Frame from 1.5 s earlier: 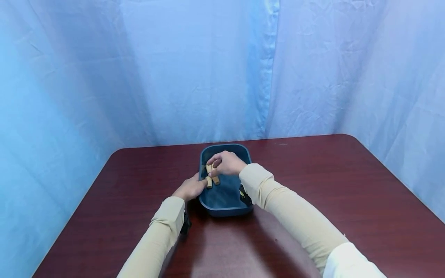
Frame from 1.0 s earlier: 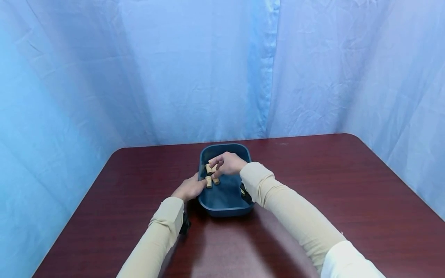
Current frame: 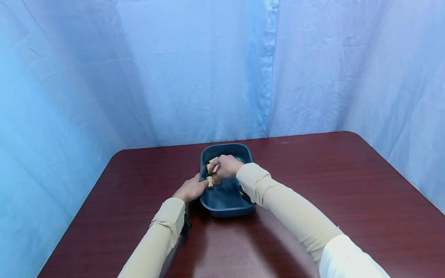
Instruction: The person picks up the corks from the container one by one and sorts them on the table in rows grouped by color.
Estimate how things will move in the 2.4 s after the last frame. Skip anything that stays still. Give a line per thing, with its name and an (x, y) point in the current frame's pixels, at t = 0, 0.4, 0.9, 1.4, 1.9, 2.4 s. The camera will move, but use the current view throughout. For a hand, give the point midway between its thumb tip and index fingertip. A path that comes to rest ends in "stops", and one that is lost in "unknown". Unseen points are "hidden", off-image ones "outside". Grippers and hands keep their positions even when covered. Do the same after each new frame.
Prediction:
light beige cork: (210, 181) (210, 181) (210, 181) (209, 181) (211, 177) (210, 170)

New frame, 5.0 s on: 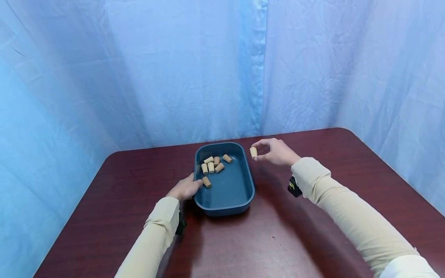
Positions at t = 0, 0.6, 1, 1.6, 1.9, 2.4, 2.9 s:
light beige cork: (254, 152) (256, 162) stops
right hand: (258, 153) (260, 162) stops

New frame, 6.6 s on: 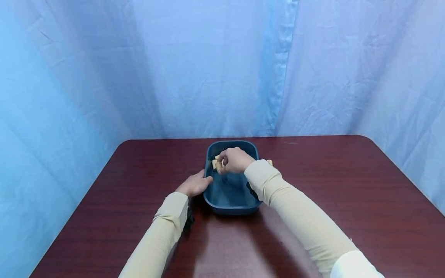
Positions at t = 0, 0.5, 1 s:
brown cork: (219, 166) (223, 158) (236, 150)
right hand: (222, 167) (226, 159) (239, 151)

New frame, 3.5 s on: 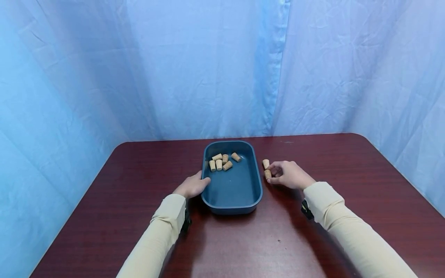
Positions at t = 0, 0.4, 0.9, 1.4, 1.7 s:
right hand: (271, 175) (271, 177) (272, 179) (271, 176) (272, 166)

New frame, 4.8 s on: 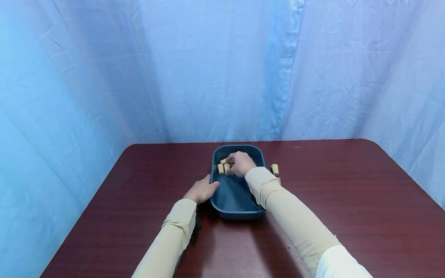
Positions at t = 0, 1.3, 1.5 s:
light beige cork: (227, 168) (226, 160) (226, 156)
right hand: (229, 167) (228, 159) (229, 156)

